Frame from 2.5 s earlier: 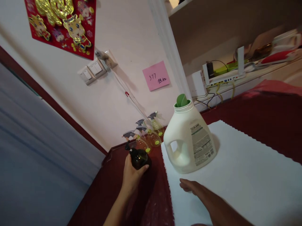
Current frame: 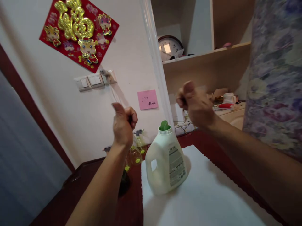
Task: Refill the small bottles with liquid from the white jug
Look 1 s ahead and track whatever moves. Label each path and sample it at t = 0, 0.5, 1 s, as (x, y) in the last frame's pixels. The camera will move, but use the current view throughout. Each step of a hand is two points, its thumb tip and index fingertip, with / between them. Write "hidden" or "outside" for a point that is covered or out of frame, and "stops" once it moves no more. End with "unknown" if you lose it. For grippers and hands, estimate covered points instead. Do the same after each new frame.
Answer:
right hand: (173, 92)/(171, 109) (159, 103)/(165, 116) (159, 105)/(165, 120)

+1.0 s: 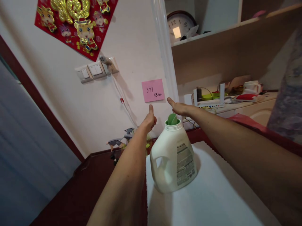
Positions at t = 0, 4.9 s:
right hand: (165, 96)/(172, 112) outside/(181, 198)

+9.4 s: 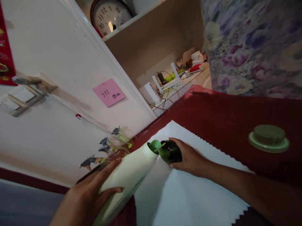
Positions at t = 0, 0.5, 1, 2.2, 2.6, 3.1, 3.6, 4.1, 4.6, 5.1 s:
white plastic jug with green spout: (122, 183) (122, 177) (119, 173) stops
left hand: (121, 185)/(120, 158) (116, 184)/(119, 157) (111, 184)/(120, 158) (113, 182)/(123, 157) (111, 183)/(122, 157) (109, 183)/(122, 157) (110, 182)/(122, 157) stops

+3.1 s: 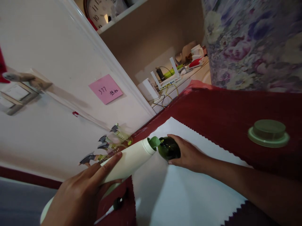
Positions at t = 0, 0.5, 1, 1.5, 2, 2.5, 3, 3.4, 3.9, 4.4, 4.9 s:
left hand: (106, 180)/(119, 155) (107, 179)/(119, 154) (108, 178)/(119, 154) (109, 179)/(120, 154) (109, 178)/(119, 154) (107, 177)/(120, 153) (110, 177)/(121, 153) stops

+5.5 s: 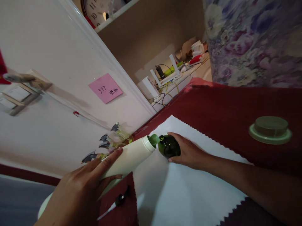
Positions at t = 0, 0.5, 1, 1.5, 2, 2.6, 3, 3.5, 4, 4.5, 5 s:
white plastic jug with green spout: (116, 166) (116, 167) (116, 167) (117, 169) (110, 172) (129, 145) (135, 146) (133, 145) stops
dark green round bottle: (169, 146) (169, 147) (169, 147) (169, 147) (170, 148) (171, 149) (171, 149) (173, 150) (175, 150) (172, 150) (168, 153)
black pump head with tube: (120, 200) (120, 200) (120, 200) (120, 200) (120, 200) (120, 200) (120, 200) (120, 200) (110, 211) (84, 196) (121, 132)
left hand: (113, 174)/(121, 150) (115, 173)/(121, 149) (116, 174)/(122, 149) (116, 173)/(120, 150) (104, 161)/(97, 143) (118, 147)/(107, 140) (125, 148)/(114, 143) (117, 156)/(101, 149) (121, 213)/(121, 195) (108, 196)/(106, 177) (132, 134)/(127, 128)
right hand: (170, 159)/(164, 134) (170, 160)/(166, 133) (170, 160)/(166, 134) (170, 159)/(165, 134) (170, 160)/(167, 134) (170, 159)/(169, 135) (171, 159)/(168, 135) (171, 158)/(171, 135) (171, 158)/(172, 136) (171, 159)/(169, 136) (172, 165)/(163, 141)

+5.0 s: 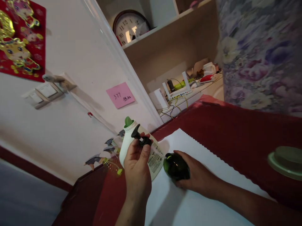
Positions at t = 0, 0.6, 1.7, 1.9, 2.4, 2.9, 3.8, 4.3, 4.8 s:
dark green round bottle: (176, 168) (178, 168) (181, 174) stops
black pump head with tube: (144, 141) (167, 152) (170, 157) (167, 157) (170, 158) stops
left hand: (148, 143)/(141, 136) (171, 156)/(166, 149) (173, 162)/(171, 152) (176, 164)/(171, 152) (177, 163)/(175, 155) (182, 162)/(173, 155) (178, 162)/(174, 153) (178, 162)/(176, 154) (180, 163)/(175, 156)
right hand: (179, 183)/(171, 154) (179, 183)/(171, 154) (174, 152)/(162, 146) (172, 150)/(161, 151) (177, 151)/(165, 151) stops

